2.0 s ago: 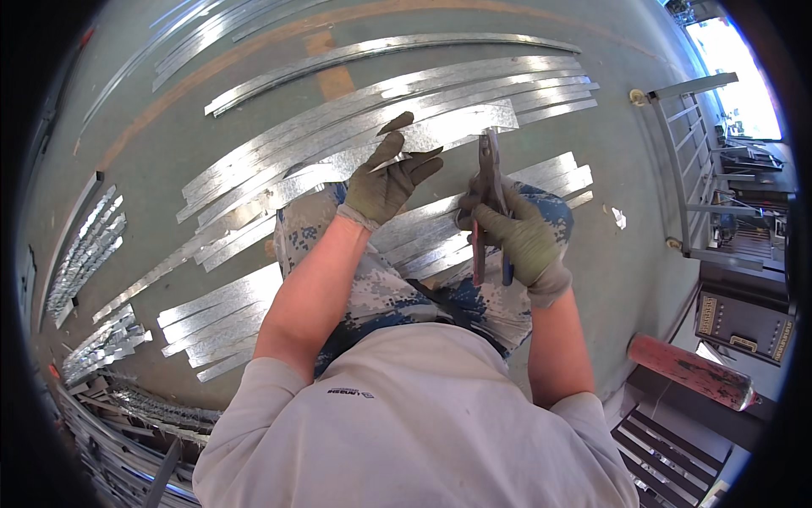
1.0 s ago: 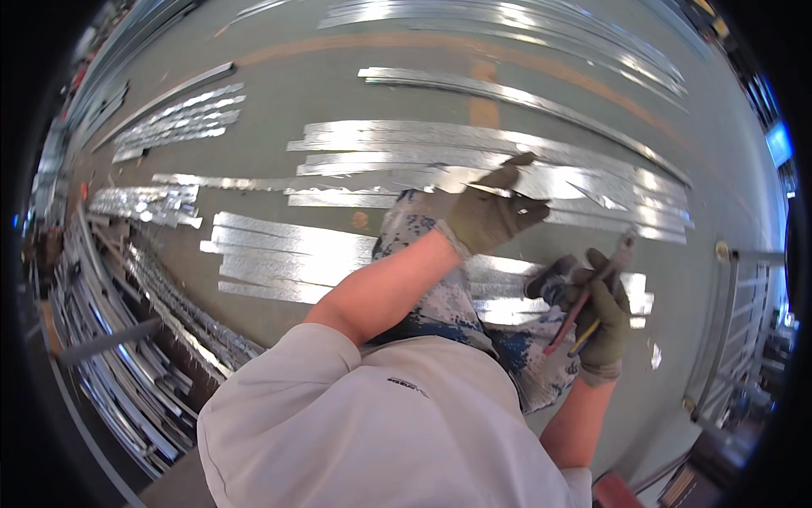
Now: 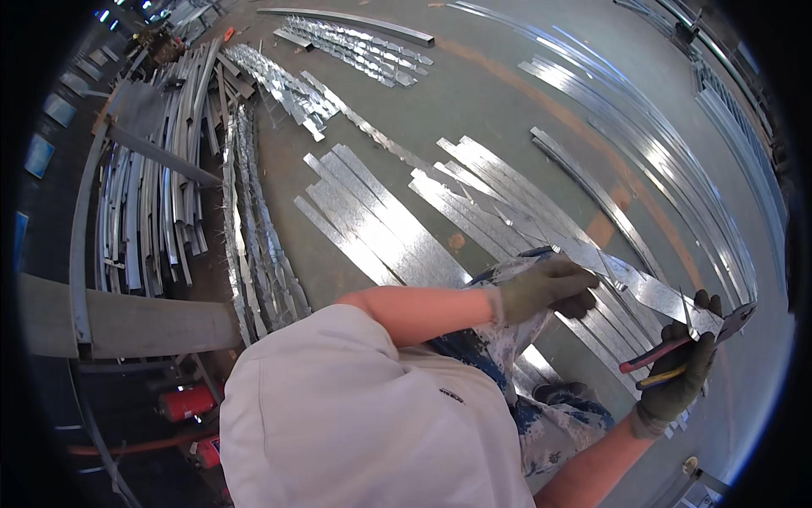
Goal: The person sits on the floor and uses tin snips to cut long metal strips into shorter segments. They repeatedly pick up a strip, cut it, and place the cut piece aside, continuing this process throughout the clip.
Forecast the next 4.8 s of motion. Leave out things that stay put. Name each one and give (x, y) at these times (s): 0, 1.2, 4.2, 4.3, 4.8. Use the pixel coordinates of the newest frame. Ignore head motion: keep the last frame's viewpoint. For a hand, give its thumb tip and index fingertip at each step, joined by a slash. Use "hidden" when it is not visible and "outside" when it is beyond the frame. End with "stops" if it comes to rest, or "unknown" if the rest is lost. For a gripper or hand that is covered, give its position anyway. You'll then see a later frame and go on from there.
long notched metal strip: (488, 207) (494, 203) (511, 51) (511, 47) (450, 46)
tin snips with red and yellow-blue handles: (695, 343) (737, 333) hidden hidden (614, 222)
small rusty metal stool: hidden hidden (535, 370) (545, 364) (603, 275)
left hand: (588, 279)/(596, 286) (544, 245)/(553, 204) outside outside outside
right hand: (711, 337)/(715, 297) (752, 328)/(753, 286) (581, 343)/(574, 337) (583, 333)/(579, 328) (620, 235)/(616, 233)

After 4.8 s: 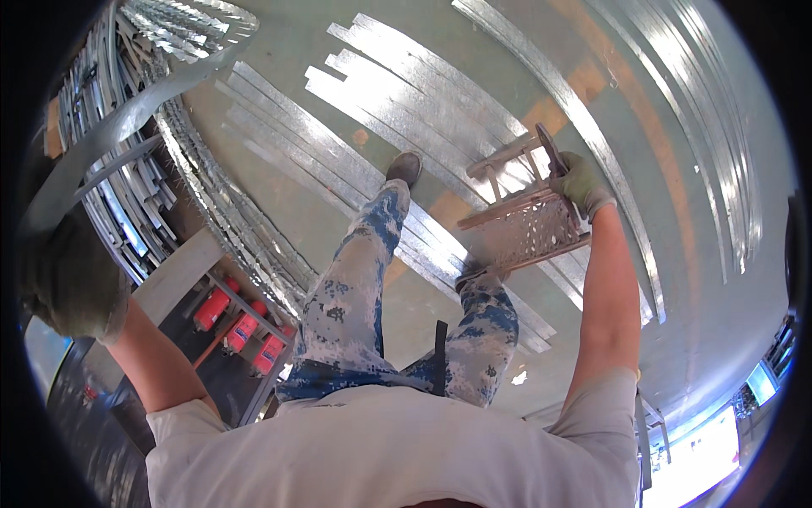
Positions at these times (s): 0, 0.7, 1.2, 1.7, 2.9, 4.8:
long notched metal strip: (159, 94) (81, 304) (129, 362) (256, 299) (324, 318) (433, 296)
tin snips with red and yellow-blue handles: (553, 155) (545, 137) (178, 127) (274, 140) (356, 326) (384, 298)
small rusty metal stool: (523, 213) (506, 193) (470, 224) (470, 224) hidden hidden
left hand: (38, 250)/(40, 216) (96, 477)/(72, 438) outside outside (435, 398)/(412, 385) (516, 368)/(503, 367)
right hand: (553, 180)/(552, 169) (523, 144)/(530, 125) (159, 139)/(180, 141) (250, 141)/(260, 143) (327, 336)/(324, 319) (360, 304)/(358, 299)

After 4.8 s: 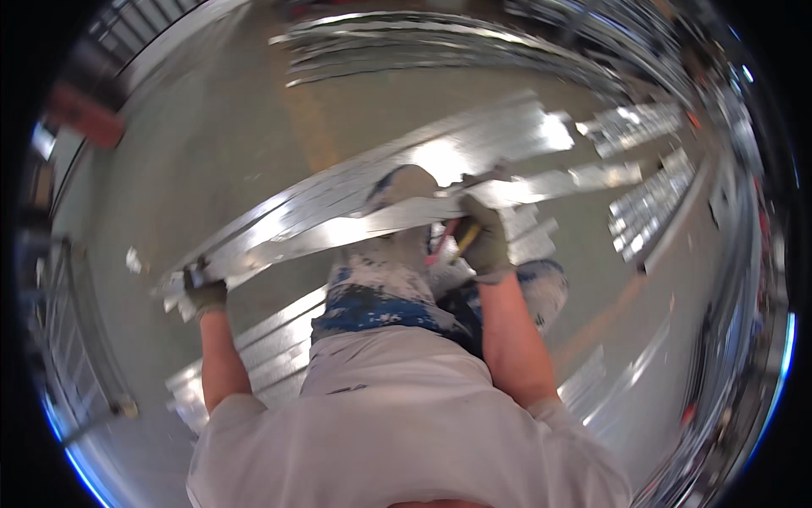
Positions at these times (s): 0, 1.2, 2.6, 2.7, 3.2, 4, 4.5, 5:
long notched metal strip: (368, 225) (361, 167) (363, 181) (372, 181) (383, 182) (383, 189) (389, 188) (393, 187)
tin snips with red and yellow-blue handles: (459, 218) (395, 175) (557, 188) (552, 190) (545, 160) (541, 162) (544, 183) (517, 231)
left hand: (191, 273)/(196, 257) (337, 159)/(361, 141) (293, 203)/(296, 199) (293, 205)/(296, 202) (284, 214)/(295, 208) (482, 209)/(478, 160) (493, 171)/(487, 131) (493, 174)/(488, 134)
right hand: (471, 198)/(463, 190) (384, 181)/(375, 172) (563, 161)/(560, 161) (570, 165)/(558, 163) (549, 137)/(551, 141) (538, 145)/(540, 147) (540, 166)/(534, 159) (505, 229)/(500, 219)

